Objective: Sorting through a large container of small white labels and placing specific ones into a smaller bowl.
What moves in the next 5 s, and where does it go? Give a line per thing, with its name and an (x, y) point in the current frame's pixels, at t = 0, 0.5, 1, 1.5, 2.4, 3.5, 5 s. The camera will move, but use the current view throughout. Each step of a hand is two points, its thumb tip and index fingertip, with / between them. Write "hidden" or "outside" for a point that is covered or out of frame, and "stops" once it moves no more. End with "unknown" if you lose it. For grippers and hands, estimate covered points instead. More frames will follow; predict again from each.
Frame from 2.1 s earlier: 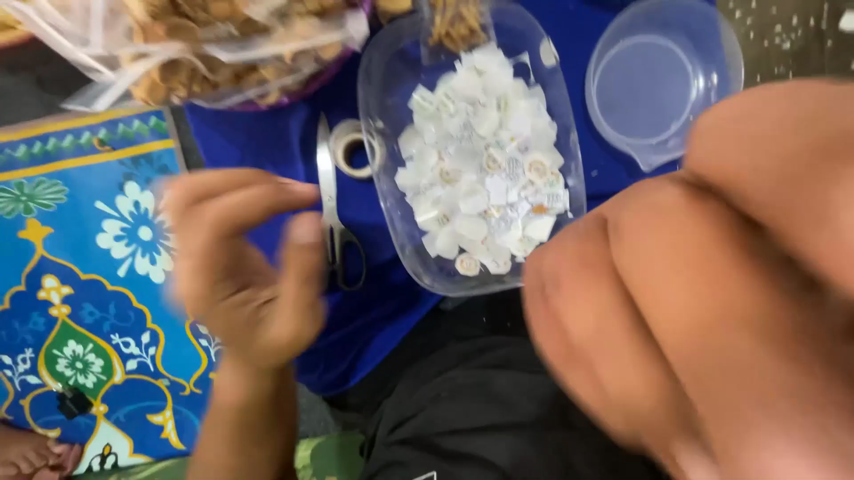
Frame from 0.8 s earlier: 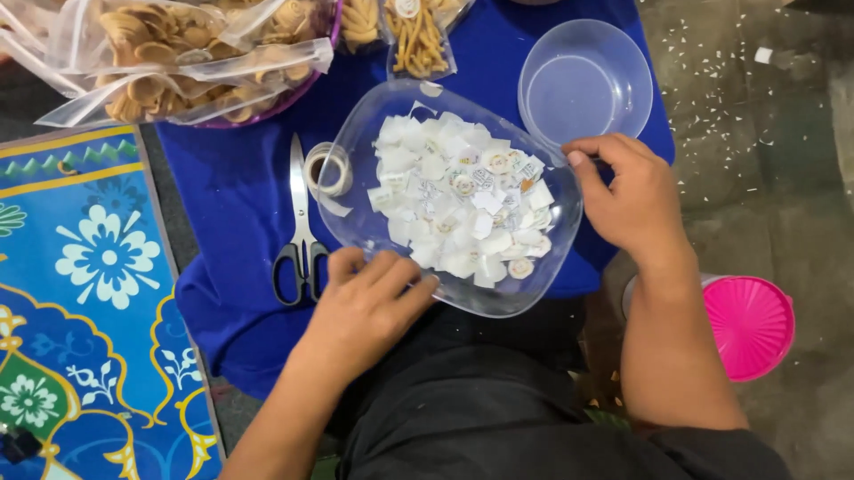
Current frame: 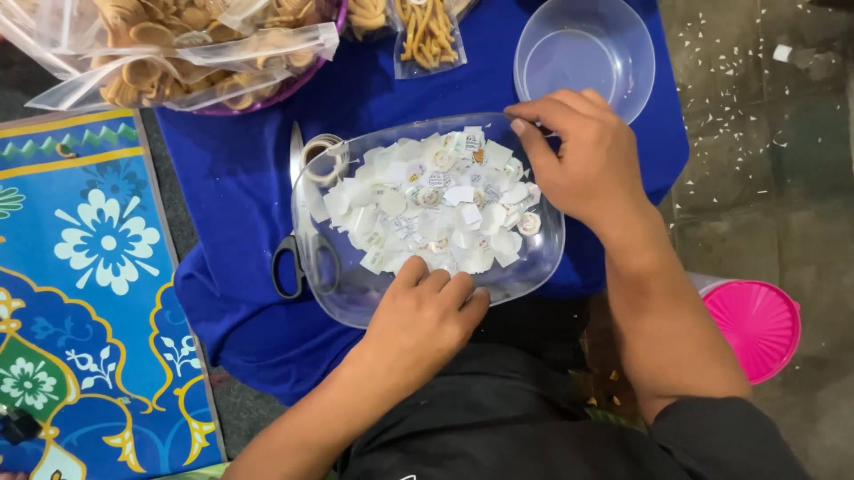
large clear plastic container of labels: (427, 216) (423, 199) (396, 192) stops
small clear round bowl: (584, 61) (592, 98) (580, 125) stops
small white square label: hidden hidden hidden hidden (458, 147) (545, 125) (545, 125)
left hand: (463, 288)/(467, 300) (448, 280)/(461, 283) (455, 287)/(438, 273) (375, 198)/(375, 177) (386, 190)/(384, 171) (408, 190)/(416, 184) (401, 188)/(406, 180)
right hand: (526, 117)/(515, 116) (600, 176)/(582, 173) (580, 179)/(553, 172) (416, 175)/(415, 156) (455, 156)/(455, 155) (430, 191)/(423, 169) (468, 188)/(468, 181)

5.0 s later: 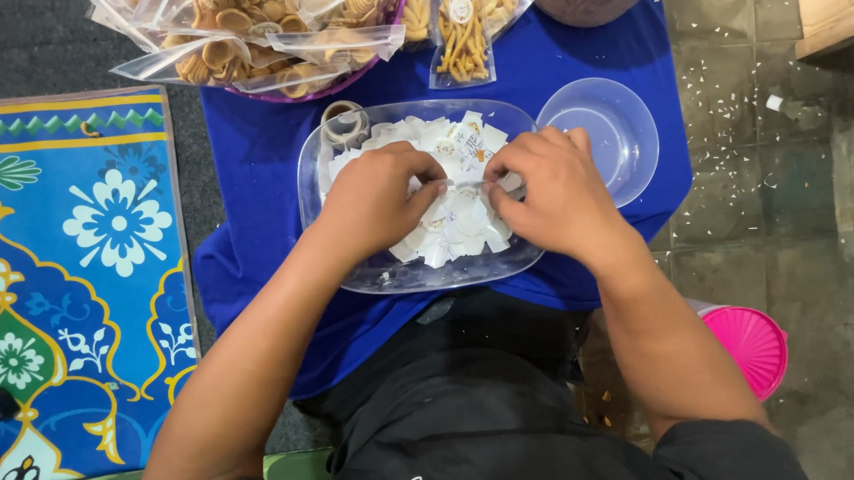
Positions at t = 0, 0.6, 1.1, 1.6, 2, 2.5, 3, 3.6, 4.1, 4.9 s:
small white square label: hidden (494, 169) (551, 162) (589, 163) stops
small white square label: hidden hidden hidden hidden hidden (484, 174) (601, 146) (613, 130) stops
left hand: (432, 187)/(437, 180) (472, 184)/(481, 166) (527, 181)/(532, 148) (440, 210)/(440, 205) (403, 215)/(412, 200) (424, 199)/(427, 183) (425, 172)/(447, 179) (495, 151)/(494, 152) (499, 174)/(504, 174) (480, 269)/(472, 271)
right hand: (493, 192)/(494, 186) (509, 173)/(510, 173) (558, 159)/(565, 136) (573, 160)/(574, 137) (481, 185)/(481, 169) (494, 179)/(493, 172) (596, 154)/(591, 145) (517, 166)/(520, 138) (583, 152)/(584, 147) (691, 144)/(684, 129)

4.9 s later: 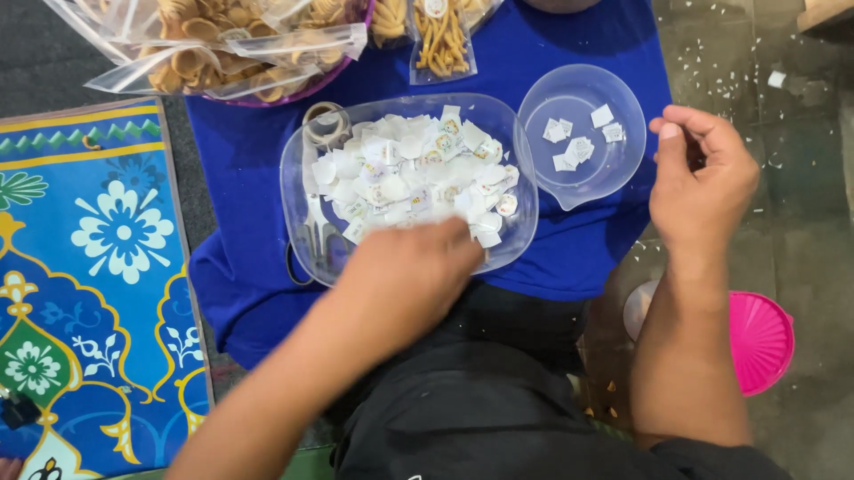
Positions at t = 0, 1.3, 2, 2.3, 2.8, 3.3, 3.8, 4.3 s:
left hand: (462, 263)/(455, 265) (380, 195)/(383, 187) (394, 210)/(405, 199) (390, 209)/(395, 197) (374, 212)/(373, 207) (375, 212)/(382, 205) (368, 232)/(365, 212) (404, 229)/(406, 201)
right hand: (673, 128)/(666, 113) (453, 198)/(455, 189) (460, 205)/(464, 202) (461, 223)/(464, 218) (443, 212)/(448, 198) (436, 217)/(437, 199) (447, 218)/(443, 208) (438, 211)/(433, 205)

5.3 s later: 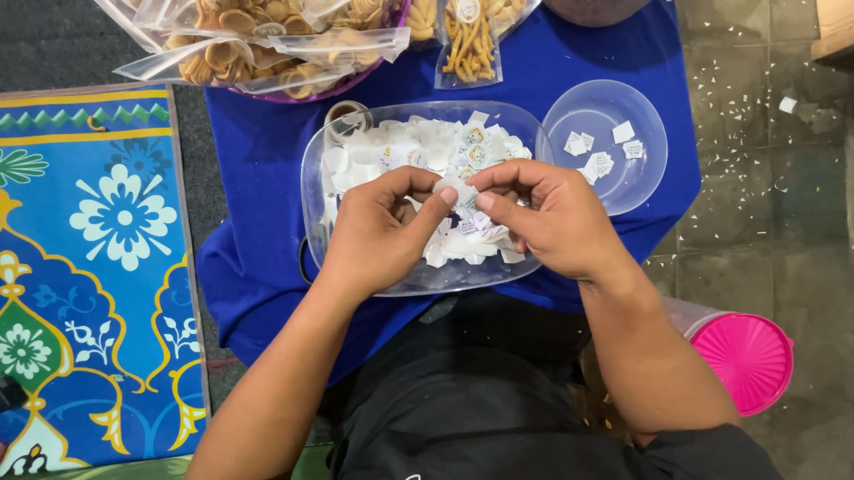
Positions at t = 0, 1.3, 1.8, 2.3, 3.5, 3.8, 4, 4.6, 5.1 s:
small white square label: (462, 195) (634, 165) hidden hidden hidden hidden hidden hidden hidden
left hand: (441, 197)/(442, 198) (415, 200)/(417, 192) (419, 221)/(419, 201) (416, 218)/(407, 201) (425, 220)/(429, 194) (418, 223)/(409, 209) (425, 212)/(419, 196) (436, 185)/(444, 176) (426, 192)/(434, 178)
right hand: (479, 200)/(476, 185) (642, 159)/(635, 150) (549, 177)/(547, 154) (470, 227)/(476, 216) (477, 201)/(474, 178) (477, 182)/(480, 165) (484, 173)/(486, 164) (479, 193)/(481, 172) (471, 189)/(475, 179)

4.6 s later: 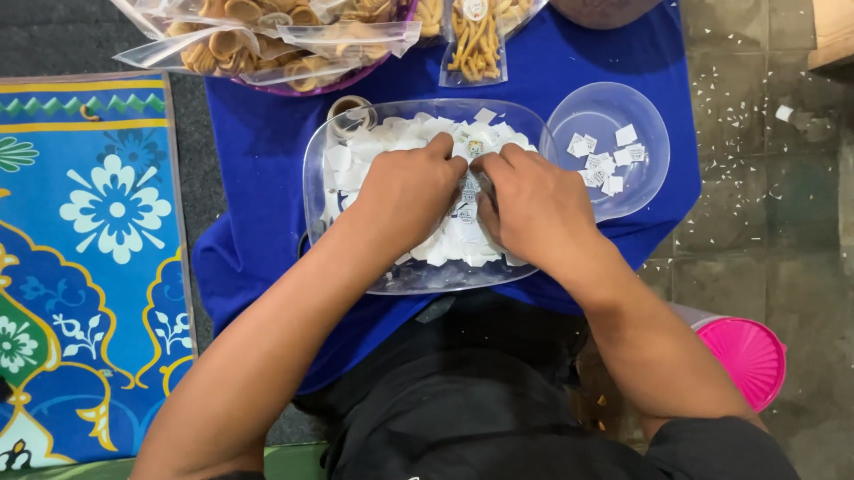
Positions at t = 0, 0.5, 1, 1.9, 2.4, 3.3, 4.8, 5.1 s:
left hand: (439, 184)/(447, 174) (429, 190)/(437, 176) (446, 200)/(449, 192) (421, 191)/(421, 183) (420, 195)/(426, 167) (435, 192)/(438, 185) (425, 225)/(430, 189) (411, 214)/(414, 189)
right hand: (483, 192)/(484, 171) (475, 188)/(479, 177) (471, 196)/(470, 172) (518, 174)/(513, 159) (464, 193)/(463, 182) (487, 174)/(486, 169) (513, 194)/(508, 171) (457, 210)/(457, 192)

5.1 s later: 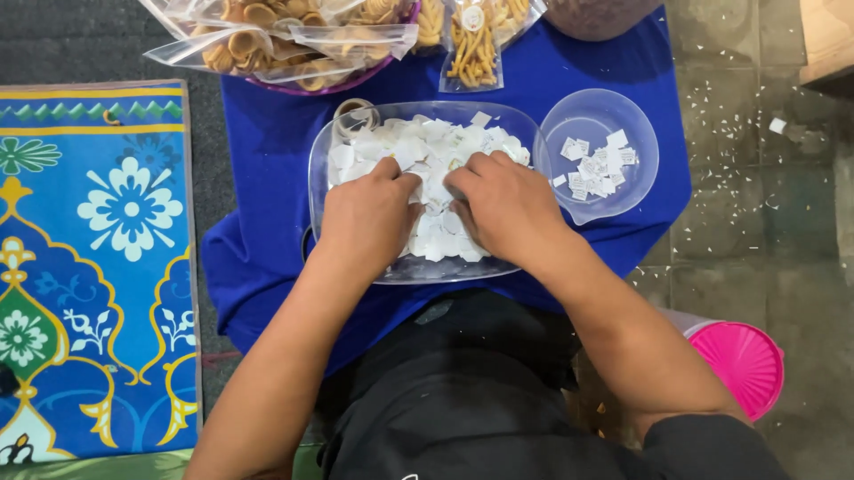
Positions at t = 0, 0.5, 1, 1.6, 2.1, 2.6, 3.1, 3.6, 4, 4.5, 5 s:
small white square label: hidden hidden hidden hidden hidden hidden hidden (442, 192) (451, 183) (456, 183) (606, 146)
left hand: (409, 211)/(412, 187) (403, 203)/(408, 185) (420, 215)/(412, 208) (402, 205)/(399, 198) (390, 186)/(377, 191) (383, 201)/(381, 201) (385, 202)/(390, 199) (414, 201)/(419, 191) (426, 193)/(429, 181) (447, 190)/(449, 180) (447, 160)/(438, 164)
right hand: (452, 206)/(453, 190) (459, 198)/(455, 173) (464, 200)/(462, 177) (466, 194)/(461, 183) (599, 151)/(601, 138) (457, 194)/(446, 181) (433, 201)/(438, 201) (461, 191)/(450, 171) (465, 184)/(460, 164) (461, 188)/(465, 178) (596, 148)/(594, 138)

